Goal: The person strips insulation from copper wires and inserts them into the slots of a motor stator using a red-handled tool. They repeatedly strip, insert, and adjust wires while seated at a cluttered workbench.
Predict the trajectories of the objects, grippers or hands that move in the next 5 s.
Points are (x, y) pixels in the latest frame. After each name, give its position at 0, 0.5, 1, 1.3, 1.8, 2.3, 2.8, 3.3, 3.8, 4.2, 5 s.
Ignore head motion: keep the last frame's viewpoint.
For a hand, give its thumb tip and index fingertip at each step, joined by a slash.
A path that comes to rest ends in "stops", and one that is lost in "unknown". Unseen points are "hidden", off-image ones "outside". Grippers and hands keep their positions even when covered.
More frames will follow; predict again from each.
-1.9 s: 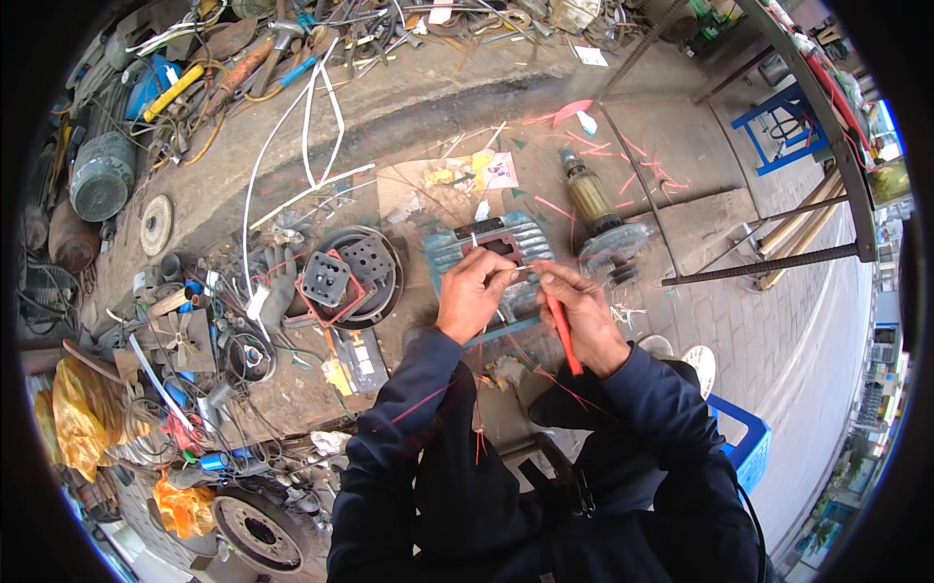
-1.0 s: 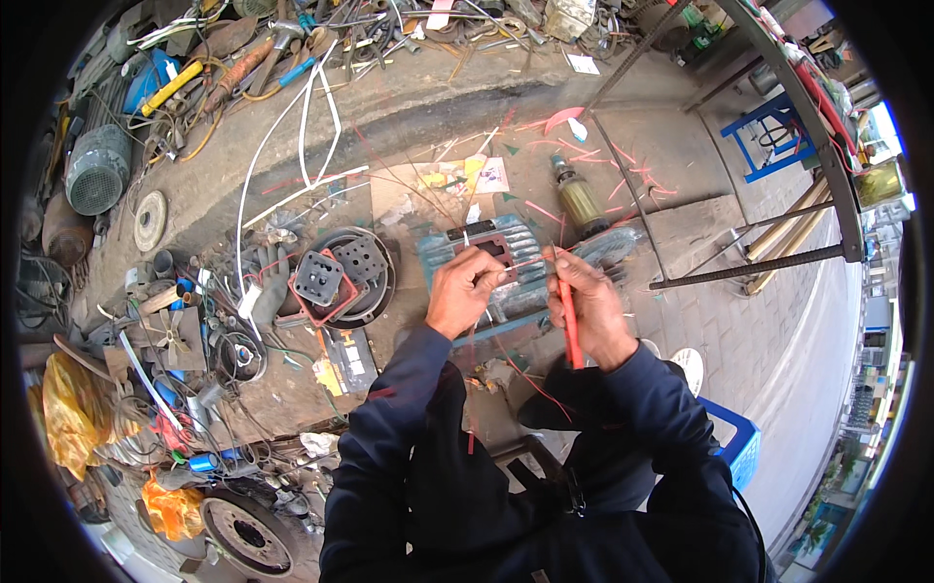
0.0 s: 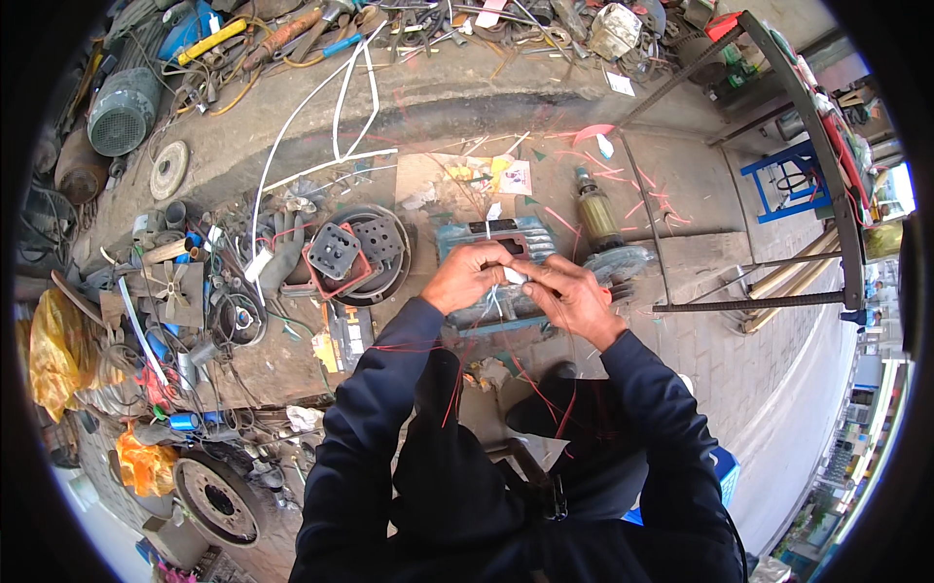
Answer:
red utility knife: (537, 286) (564, 330) (557, 333) (578, 304) (556, 299) (579, 298) (599, 293) (592, 287) (537, 318) (534, 336) (552, 347)
copper lead wires with white sleeves: (508, 268) (529, 270) (526, 271) (523, 273) (523, 275) (520, 285) (521, 287) (519, 284) (512, 274) (520, 272) (532, 274)
right hand: (534, 297)/(526, 268) (552, 276)/(541, 269) (552, 283)/(543, 269) (552, 302)/(550, 274) (535, 284)/(541, 282) (533, 310)/(553, 295) (533, 309)/(550, 295) (525, 306)/(545, 292) (518, 277)/(527, 290) (533, 270)/(529, 295) (551, 270)/(552, 292)

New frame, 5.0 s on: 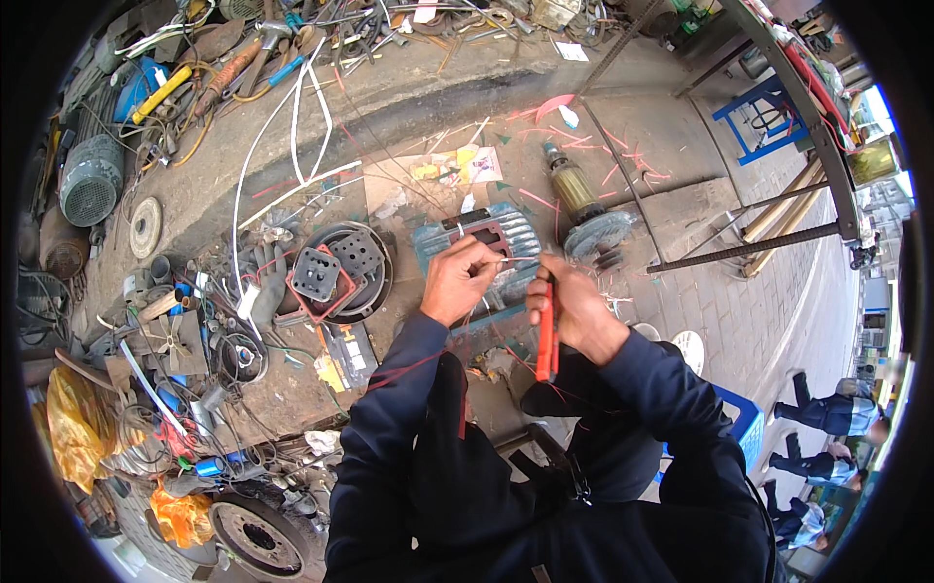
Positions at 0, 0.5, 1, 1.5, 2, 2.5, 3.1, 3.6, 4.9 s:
red utility knife: (547, 329) (532, 325) (546, 316) (533, 272) (559, 287) (545, 309) (564, 304) (563, 317) (561, 305)
copper lead wires with white sleeves: (514, 259) (509, 260) (507, 248) (494, 258) (499, 253) (498, 257) (513, 255) (503, 259) (499, 275)
right hand: (532, 252)/(536, 274) (520, 254)/(528, 275) (528, 277)/(519, 279) (513, 277)/(500, 246) (524, 257)/(513, 242) (530, 252)/(515, 254) (540, 250)/(530, 249) (536, 280)/(521, 266) (519, 306)/(540, 295)

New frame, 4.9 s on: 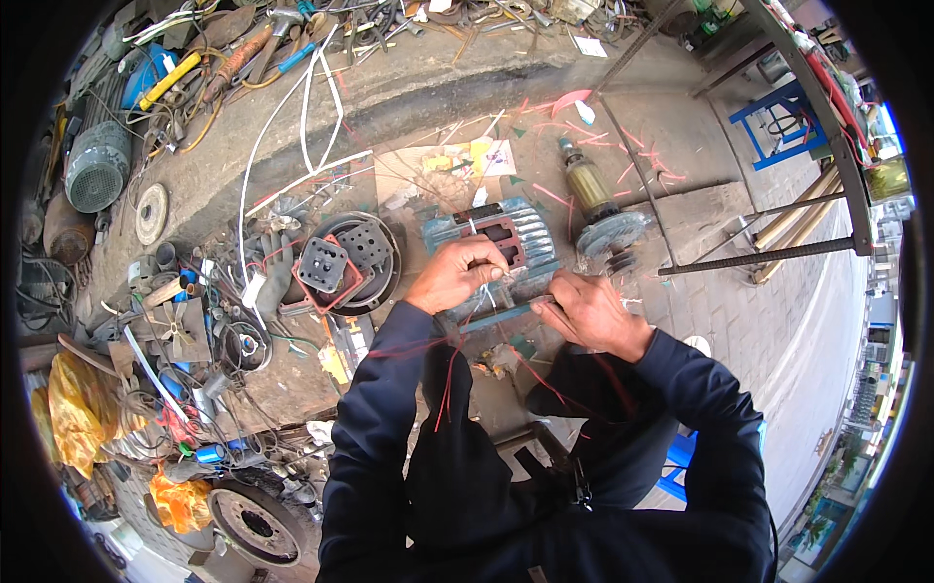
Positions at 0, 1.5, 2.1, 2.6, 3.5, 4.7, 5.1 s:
red utility knife: (572, 306) hidden hidden (543, 268) (549, 290) hidden (555, 256)
copper lead wires with white sleeves: (509, 273) (468, 241) (479, 238) (500, 226) (505, 238) (478, 246) (468, 246)
left hand: (500, 275)/(502, 272) (483, 242)/(476, 233) (476, 234)/(469, 236) (494, 227)/(493, 226) (500, 241)/(499, 237) (471, 246)/(466, 247) (469, 247)/(462, 246)
right hand: (529, 305)/(551, 295) (473, 233)/(481, 225) (492, 226)/(493, 221) (517, 205)/(520, 211) (524, 235)/(505, 251) (496, 253)/(485, 241) (497, 263)/(477, 239)

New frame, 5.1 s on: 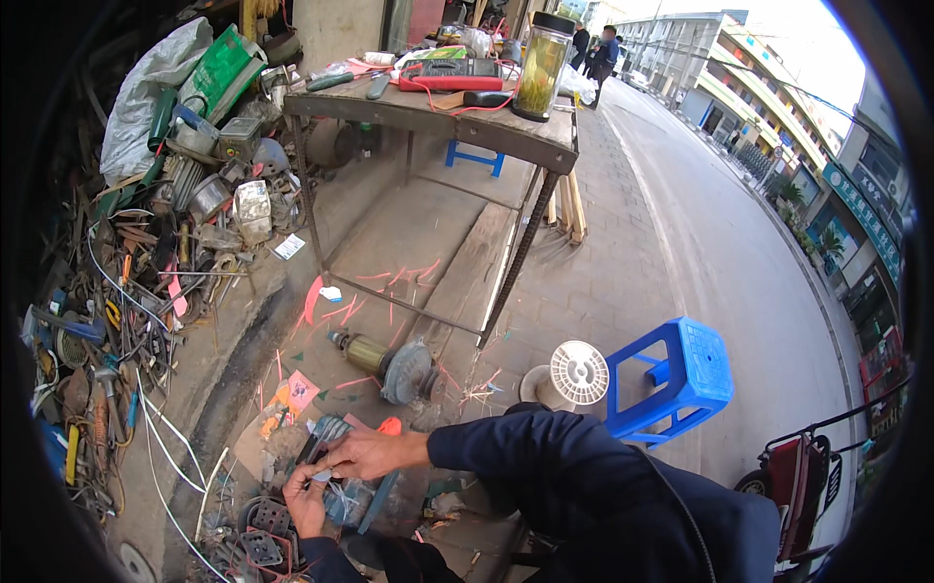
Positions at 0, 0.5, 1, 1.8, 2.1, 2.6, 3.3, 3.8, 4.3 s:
red utility knife: (372, 436) (379, 472) (347, 468) (378, 427) (372, 438) (369, 458) (358, 465) (372, 433) (370, 440)
copper lead wires with white sleeves: (320, 475) (326, 466) (328, 472) (322, 479) (327, 480) (340, 469) (340, 476) stops
left hand: (325, 473)/(321, 475) (327, 471)/(324, 476) (330, 475)/(325, 477) (325, 484)/(323, 484) (334, 480)/(333, 477) (340, 477)/(337, 475) stops
right hand: (341, 474)/(316, 470) (331, 452)/(325, 455) (341, 463)/(328, 456) (357, 481)/(332, 475) (351, 483)/(327, 477) (365, 470)/(339, 461) (353, 479)/(349, 463) stops

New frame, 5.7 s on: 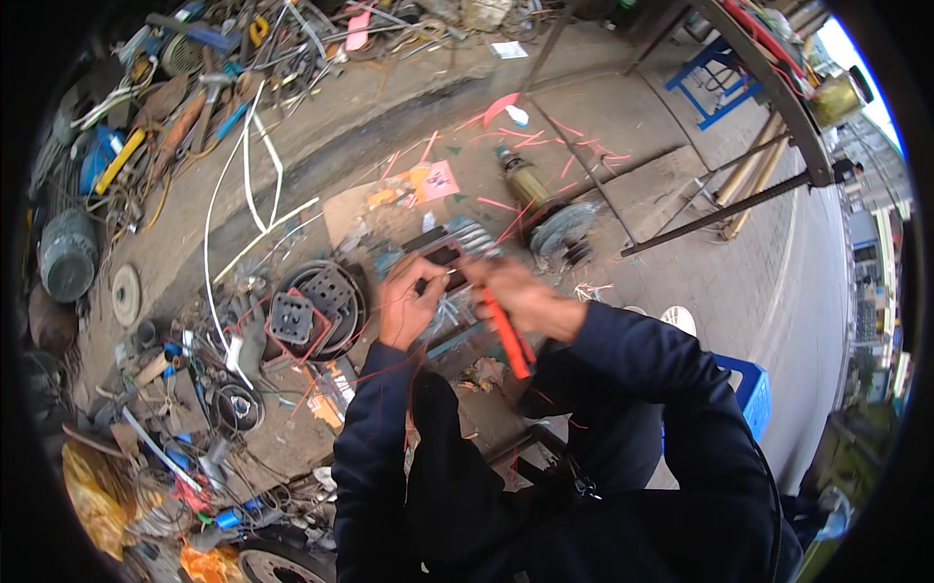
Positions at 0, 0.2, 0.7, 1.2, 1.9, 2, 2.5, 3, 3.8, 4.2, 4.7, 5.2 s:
red utility knife: (502, 329) (507, 325) (524, 319) (476, 280) (476, 272) (490, 262) (527, 289) (505, 305) (528, 281) (519, 266) (529, 273) (498, 295)
copper lead wires with white sleeves: (454, 271) (454, 268) (448, 262) (441, 273) (437, 270) (446, 264) (456, 256) (453, 262) (460, 249) (450, 250) (442, 244) (447, 256)
left hand: (442, 274)/(439, 275) (444, 277)/(438, 274) (445, 270)/(442, 266) (439, 273)/(439, 277) (442, 273)/(443, 276) (443, 269)/(445, 273) (446, 268)/(447, 268) (444, 269)/(444, 269) (439, 272)/(439, 269) (423, 281)/(424, 270) (447, 255)/(445, 250) (445, 262)/(444, 257)
right hand: (464, 260)/(473, 281) (463, 254)/(479, 279) (483, 259)/(491, 282) (469, 287)/(445, 260) (457, 283)/(446, 265) (469, 267)/(460, 251) (489, 241)/(477, 242) (472, 254)/(462, 254) (506, 223)/(493, 226) (499, 209)/(487, 212) (495, 231)/(490, 236) (457, 257)/(449, 250)

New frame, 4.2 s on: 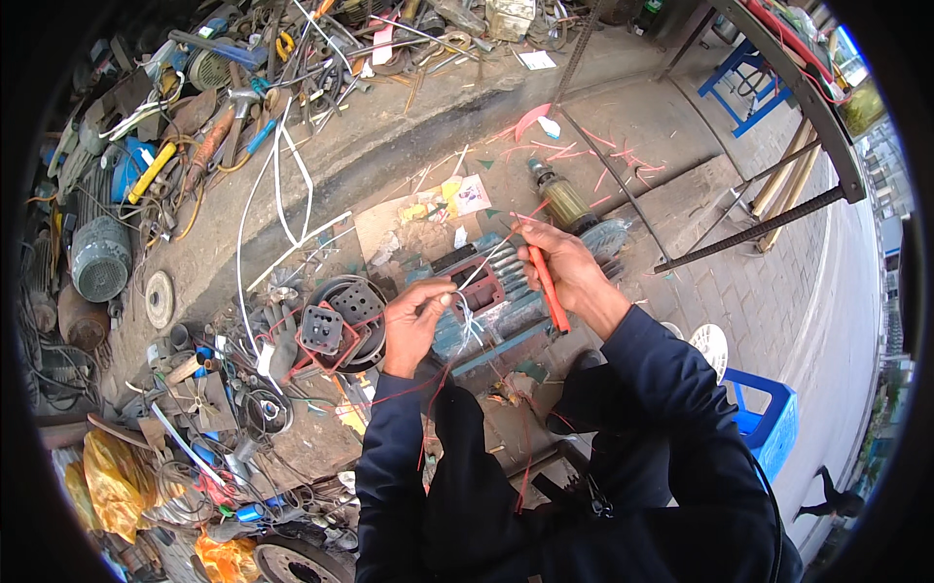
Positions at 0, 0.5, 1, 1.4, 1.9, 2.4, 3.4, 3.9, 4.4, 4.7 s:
red utility knife: (547, 286) (558, 292) (525, 314) (531, 312) (543, 312) (541, 319) (550, 292) (557, 278) stops
copper lead wires with white sleeves: (479, 268) (471, 262) (476, 273) (479, 276) (483, 276) (483, 276) (461, 294) (458, 302) stops
left hand: (451, 299)/(452, 288) (476, 273)/(474, 268) (474, 279)/(473, 274) (474, 282)/(471, 279) (475, 284)/(472, 282) (475, 285)/(471, 284) (460, 296)/(459, 295) (457, 304)/(458, 300) (449, 305)/(449, 298) (450, 308)/(449, 300)
right hand: (527, 228)/(516, 230) (524, 249)/(519, 254) (485, 276)/(478, 268) (496, 272)/(489, 269) (502, 269)/(496, 265) (504, 268)/(497, 267) (485, 304)/(470, 283) (494, 314)/(471, 295) (487, 320)/(463, 301) (486, 320)/(465, 298)

